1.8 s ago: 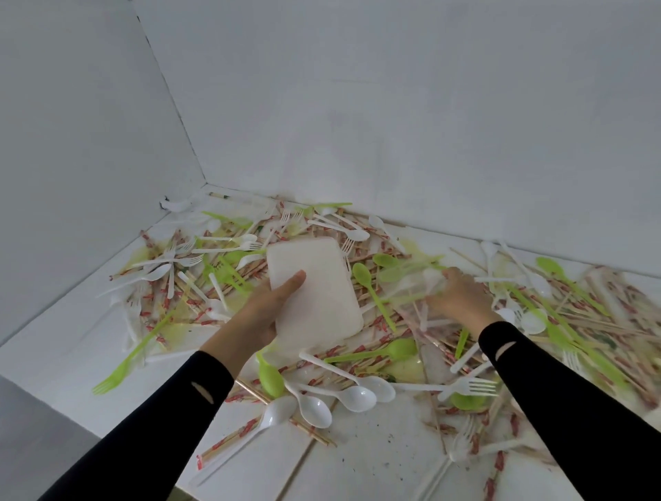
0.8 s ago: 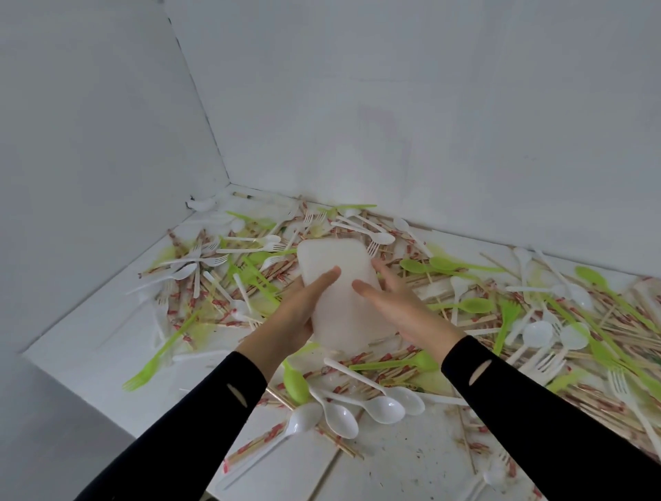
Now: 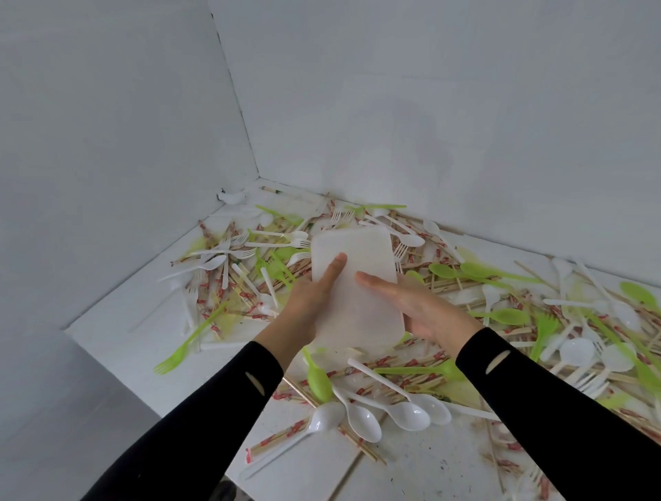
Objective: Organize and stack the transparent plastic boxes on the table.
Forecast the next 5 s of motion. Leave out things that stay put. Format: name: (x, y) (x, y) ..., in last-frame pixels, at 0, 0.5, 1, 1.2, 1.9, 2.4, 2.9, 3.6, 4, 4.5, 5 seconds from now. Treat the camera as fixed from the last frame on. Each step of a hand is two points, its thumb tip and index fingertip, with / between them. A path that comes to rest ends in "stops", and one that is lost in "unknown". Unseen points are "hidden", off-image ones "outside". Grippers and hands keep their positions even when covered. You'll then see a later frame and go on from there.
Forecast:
stack of translucent plastic lids: (356, 286) (342, 257) (358, 243) (354, 244) (373, 239) (539, 285) outside hidden hidden hidden hidden
clear plastic lid: hidden hidden (298, 201) (298, 201) (324, 176) hidden hidden hidden hidden hidden hidden
left hand: (343, 253)/(344, 277) (286, 243)/(299, 251) (282, 229)/(284, 230) (295, 221)/(290, 211) (302, 196)/(304, 191) (493, 314)/(487, 309) outside unknown
right hand: (357, 275)/(353, 277) (342, 247)/(344, 247) (361, 230)/(359, 237) (357, 231)/(356, 238) (401, 210)/(374, 229) (637, 252)/(532, 261) outside unknown

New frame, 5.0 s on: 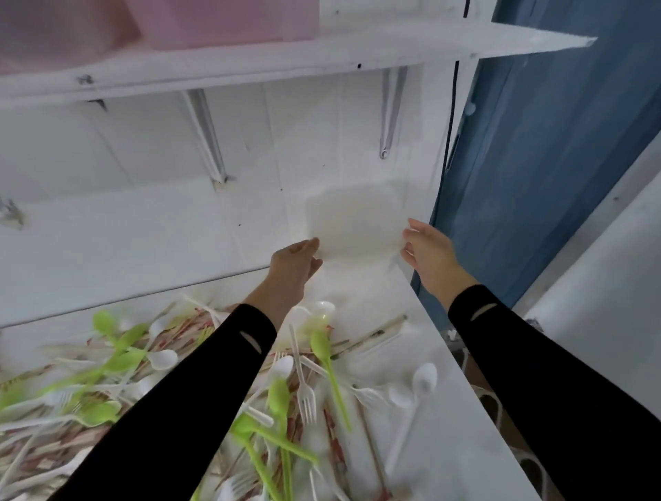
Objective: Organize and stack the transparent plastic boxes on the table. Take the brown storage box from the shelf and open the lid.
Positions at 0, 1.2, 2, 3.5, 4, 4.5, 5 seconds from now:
brown storage box: (8, 15) (8, 15) outside (104, 467) (160, 427) (207, 333) (385, 331)
gray storage box lid: hidden outside hidden (33, 491) (119, 446) (375, 425) outside
left hand: (319, 240)/(315, 243) (208, 254)/(226, 254) unknown
right hand: (404, 235)/(404, 220) (263, 244)/(260, 246) unknown

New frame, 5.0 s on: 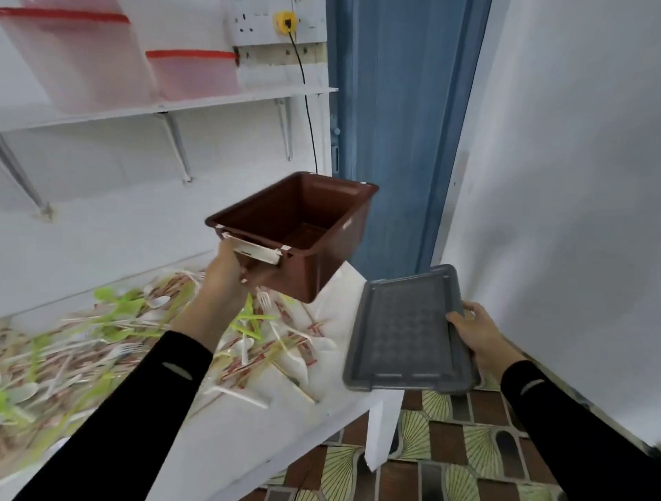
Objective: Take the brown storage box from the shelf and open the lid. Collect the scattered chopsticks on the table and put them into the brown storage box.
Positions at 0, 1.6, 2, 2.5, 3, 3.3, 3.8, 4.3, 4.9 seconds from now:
brown storage box: (297, 233) (389, 312) (380, 311) (381, 306) stops
gray storage box lid: (410, 333) (329, 272) stops
bundle of wrapped chopsticks: hidden (273, 267) (273, 267) (273, 267) (273, 267) (273, 267) (263, 272) (233, 270) (218, 270)
left hand: (240, 247)/(255, 245) (254, 317)/(255, 304) (232, 306)/(239, 299) (236, 308)/(247, 312) (211, 262)/(216, 261) (211, 262)/(213, 262) (183, 272)/(181, 275) (173, 289)/(176, 288) (171, 286)/(168, 283)
right hand: (449, 313)/(453, 307) (405, 299)/(400, 290) (385, 304)/(387, 293) (307, 273)/(303, 269) (265, 246)/(261, 243) (272, 256)/(271, 259) (270, 261)/(270, 261) (231, 273)/(234, 275) (219, 271)/(218, 276)

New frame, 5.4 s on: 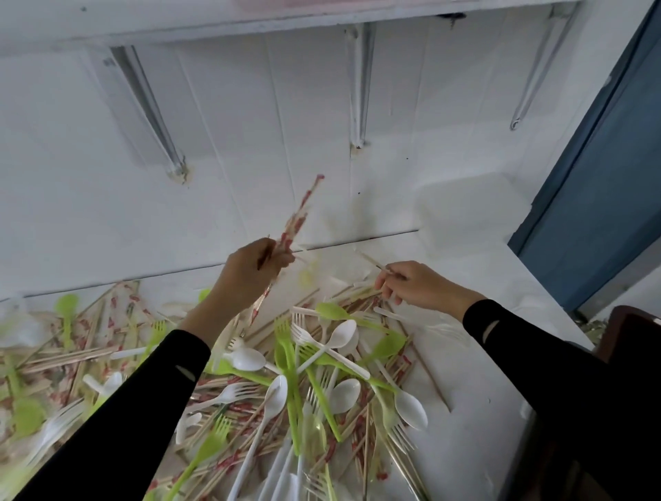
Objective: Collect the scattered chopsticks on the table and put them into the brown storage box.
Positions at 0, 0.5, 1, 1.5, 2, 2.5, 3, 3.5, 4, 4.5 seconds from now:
bundle of wrapped chopsticks: (282, 248) (245, 281) (236, 273) (262, 293) (247, 276) (296, 264) (285, 270) (330, 297) (359, 294) (364, 291)
bundle of wrapped chopsticks: (387, 272) (364, 295) (366, 309) (375, 284) (413, 267) (366, 301) (425, 315) (410, 320) (415, 317) (452, 327)
left hand: (288, 254)/(288, 259) (259, 266)/(255, 266) (246, 258)/(258, 269) (281, 288)/(276, 288) (268, 272)/(266, 287) (321, 250)/(321, 263) (299, 258)/(310, 267) (342, 294)/(332, 314) (368, 308)/(355, 302) (359, 303)/(355, 299)
right hand: (388, 276)/(378, 290) (370, 303)/(350, 299) (371, 315)/(354, 301) (362, 286)/(372, 292) (404, 266)/(402, 274) (356, 295)/(350, 304) (400, 321)/(416, 320) (394, 320)/(408, 325) (389, 317)/(412, 323) (423, 294)/(430, 307)

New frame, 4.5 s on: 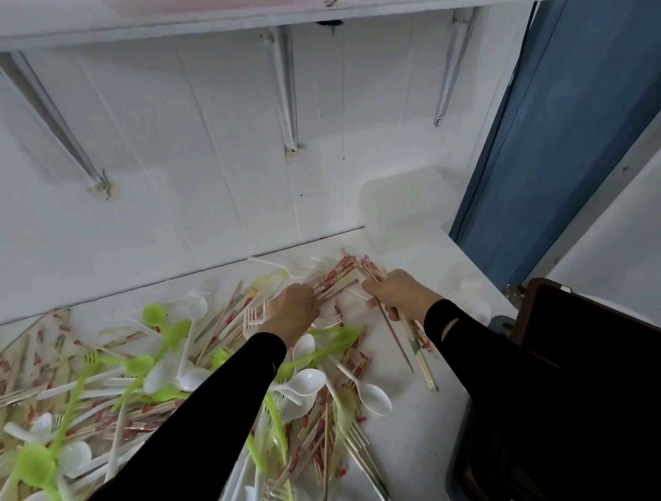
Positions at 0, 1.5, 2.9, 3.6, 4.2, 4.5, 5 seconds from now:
bundle of wrapped chopsticks: (315, 291) (531, 196) (531, 409) (517, 402) (512, 401) (517, 401) (529, 428)
bundle of wrapped chopsticks: (398, 315) outside (568, 435) (572, 441) (571, 441) (550, 426) (560, 446)
left hand: (311, 303)/(307, 300) (613, 187)/(619, 209) (551, 447)/(540, 377) (532, 433)/(558, 377) (527, 424)/(540, 377) (531, 425)/(539, 373) (592, 413)/(593, 405)
right hand: (369, 287)/(376, 299) outside (567, 431)/(569, 423) (574, 440)/(574, 407) (573, 437)/(585, 420) (558, 439)/(564, 414) (577, 424)/(567, 419)

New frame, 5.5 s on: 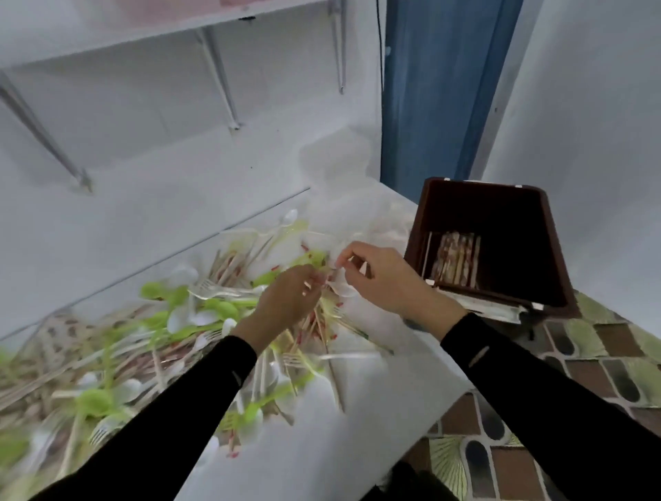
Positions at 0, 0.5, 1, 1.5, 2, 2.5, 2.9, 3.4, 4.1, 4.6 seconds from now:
small bunch of wrapped chopsticks: hidden hidden hidden (308, 297) (316, 308) (288, 295) (270, 269) (298, 283) (303, 283) (291, 287)
small bunch of wrapped chopsticks: hidden (314, 323) (328, 313) (329, 304) (353, 297) (334, 288) (323, 296) (334, 295) (350, 311) (360, 257)
left hand: (316, 286)/(321, 284) (278, 328)/(284, 324) (308, 311)/(302, 295) (311, 299)/(296, 286) (322, 294)/(306, 292) (284, 295)/(275, 290) (273, 279)/(274, 290) (306, 291)/(288, 290) (296, 305)/(285, 289) (306, 273)/(310, 273)
right hand: (346, 265)/(338, 268) (327, 340)/(326, 345) (336, 323)/(349, 326) (328, 303)/(331, 298) (357, 280)/(362, 276) (351, 289)/(352, 301) (322, 294)/(329, 281) (334, 294)/(339, 287) (334, 304)/(342, 301) (347, 228)/(347, 243)

